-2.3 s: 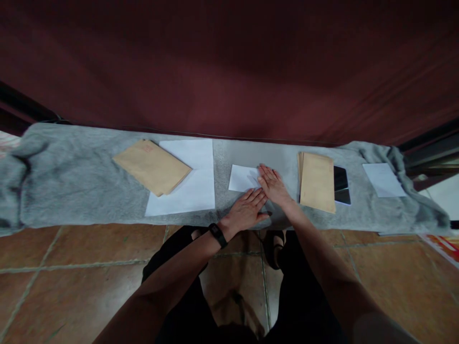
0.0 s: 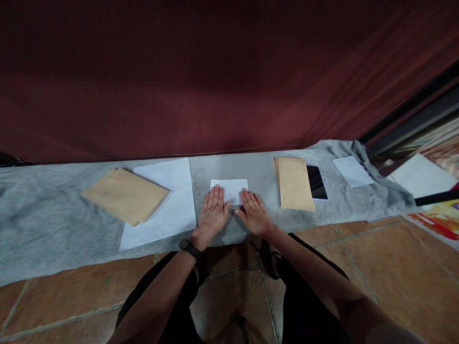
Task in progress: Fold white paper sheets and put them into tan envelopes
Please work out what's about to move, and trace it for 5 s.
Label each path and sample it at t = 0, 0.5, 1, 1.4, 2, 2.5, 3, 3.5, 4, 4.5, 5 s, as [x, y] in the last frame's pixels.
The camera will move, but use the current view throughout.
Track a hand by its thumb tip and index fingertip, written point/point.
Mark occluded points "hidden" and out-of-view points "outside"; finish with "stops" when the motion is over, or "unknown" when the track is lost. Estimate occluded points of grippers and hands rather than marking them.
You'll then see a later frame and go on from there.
folded white paper sheet: [229, 192] [230, 191] [230, 192] [228, 190] [231, 191] [230, 192] [229, 191] [237, 180] [231, 189] [234, 195] [233, 193]
left hand: [228, 205]/[222, 190] [229, 208]/[229, 191] [223, 202]/[217, 188] [237, 197]/[238, 185] [221, 195]/[214, 181] [227, 207]/[224, 192] [217, 203]/[225, 198] [228, 195]/[222, 184] [212, 194]/[211, 179] [218, 196]/[218, 182] [230, 208]/[230, 192]
right hand: [236, 212]/[240, 194] [236, 213]/[238, 196] [239, 211]/[242, 195] [238, 197]/[240, 185] [244, 198]/[247, 184] [239, 210]/[242, 194] [238, 205]/[237, 192] [242, 189]/[235, 189] [248, 194]/[248, 195] [252, 197]/[255, 196] [231, 206]/[233, 192]

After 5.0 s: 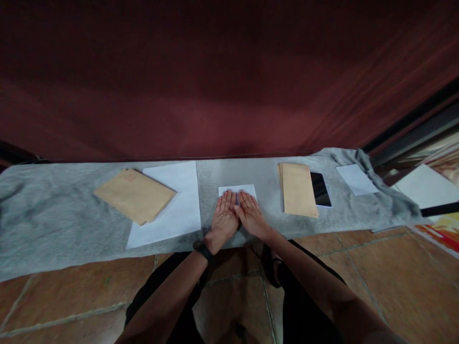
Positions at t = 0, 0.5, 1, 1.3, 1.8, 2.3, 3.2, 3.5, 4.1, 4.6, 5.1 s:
folded white paper sheet: [237, 196] [237, 198] [237, 195] [236, 197] [237, 198] [237, 197] [237, 201] [230, 182] [235, 185] [235, 198] [234, 200]
left hand: [234, 211]/[234, 195] [227, 204]/[219, 191] [237, 205]/[238, 190] [232, 201]/[226, 188] [226, 199]/[218, 186] [235, 216]/[235, 199] [226, 198]/[226, 194] [221, 189]/[222, 191] [216, 184]/[211, 179] [220, 198]/[215, 178] [238, 208]/[238, 196]
right hand: [235, 209]/[237, 195] [246, 204]/[254, 191] [236, 201]/[237, 190] [240, 201]/[243, 188] [249, 199]/[256, 186] [237, 216]/[239, 199] [248, 208]/[249, 193] [247, 199]/[251, 184] [244, 193]/[239, 192] [248, 199]/[247, 200] [250, 202]/[252, 192]

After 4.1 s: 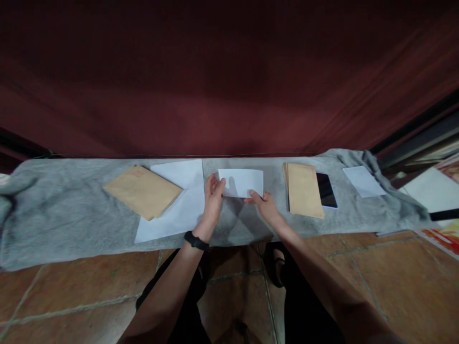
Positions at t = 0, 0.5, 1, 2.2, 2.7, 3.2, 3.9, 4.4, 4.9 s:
folded white paper sheet: [241, 183] [240, 197] stops
left hand: [223, 182]/[217, 177] [225, 196]/[221, 176] [244, 207]/[244, 194] [237, 204]/[227, 189] [237, 205]/[232, 190] [236, 204]/[233, 190] [250, 218]/[251, 205] [258, 231]/[256, 214] [259, 236]/[257, 215]
right hand: [250, 192]/[245, 191] [253, 198]/[252, 199] [255, 201]/[257, 192] [247, 206]/[254, 191] [247, 206]/[249, 192] [245, 208]/[248, 193] [249, 205]/[246, 194] [248, 198]/[246, 187] [248, 195]/[250, 187]

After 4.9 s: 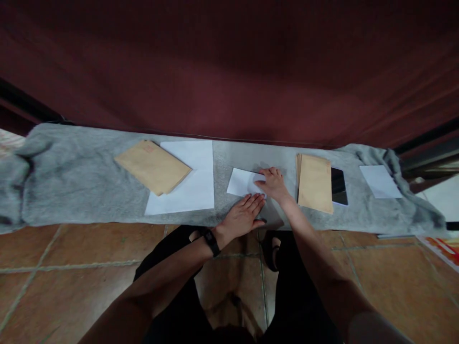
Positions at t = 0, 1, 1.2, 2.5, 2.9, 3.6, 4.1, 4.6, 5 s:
left hand: [265, 222]/[265, 202] [253, 201]/[251, 186] [251, 201]/[251, 187] [243, 197]/[239, 181] [263, 201]/[266, 190] [260, 199]/[262, 187] [246, 206]/[241, 191] [248, 197]/[244, 183] [246, 196]/[238, 181]
right hand: [257, 182]/[259, 174] [259, 202]/[252, 200] [257, 197]/[250, 191] [260, 204]/[261, 189] [262, 216]/[262, 201] [267, 196]/[262, 194] [253, 197]/[254, 184] [253, 192]/[254, 179] [254, 195]/[257, 181]

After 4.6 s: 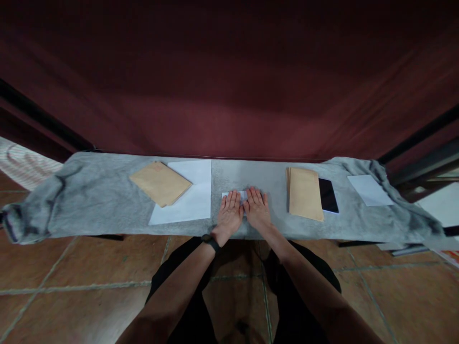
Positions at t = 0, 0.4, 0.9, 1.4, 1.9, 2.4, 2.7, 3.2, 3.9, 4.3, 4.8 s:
left hand: [241, 207]/[238, 195] [240, 207]/[233, 193] [241, 208]/[236, 194] [244, 215]/[249, 202] [241, 212]/[238, 197] [235, 208]/[227, 196] [243, 213]/[243, 198] [239, 209]/[235, 196] [243, 213]/[242, 198] [233, 201]/[231, 191] [231, 199]/[231, 197]
right hand: [246, 202]/[247, 191] [247, 205]/[250, 193] [252, 210]/[255, 196] [250, 217]/[251, 202] [250, 218]/[252, 203] [252, 217]/[255, 202] [249, 211]/[250, 200] [247, 209]/[249, 196] [248, 208]/[249, 196] [247, 210]/[251, 196] [236, 222]/[240, 202]

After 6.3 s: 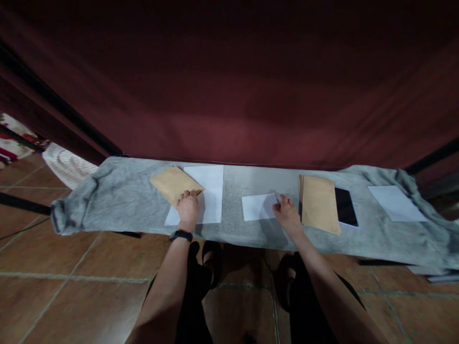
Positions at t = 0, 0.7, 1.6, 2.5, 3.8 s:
folded white paper sheet: [260, 206] [265, 195] stops
tan envelope: [179, 187] [234, 201] [249, 215] [249, 208] [251, 211]
left hand: [195, 197]/[197, 195] [260, 223]/[258, 201] [256, 240]/[259, 202] [255, 225]/[260, 195] [250, 225]/[258, 196]
right hand: [277, 205]/[280, 196] [259, 213]/[255, 208] [266, 210]/[264, 208] [271, 204]/[268, 204] [271, 208]/[268, 208]

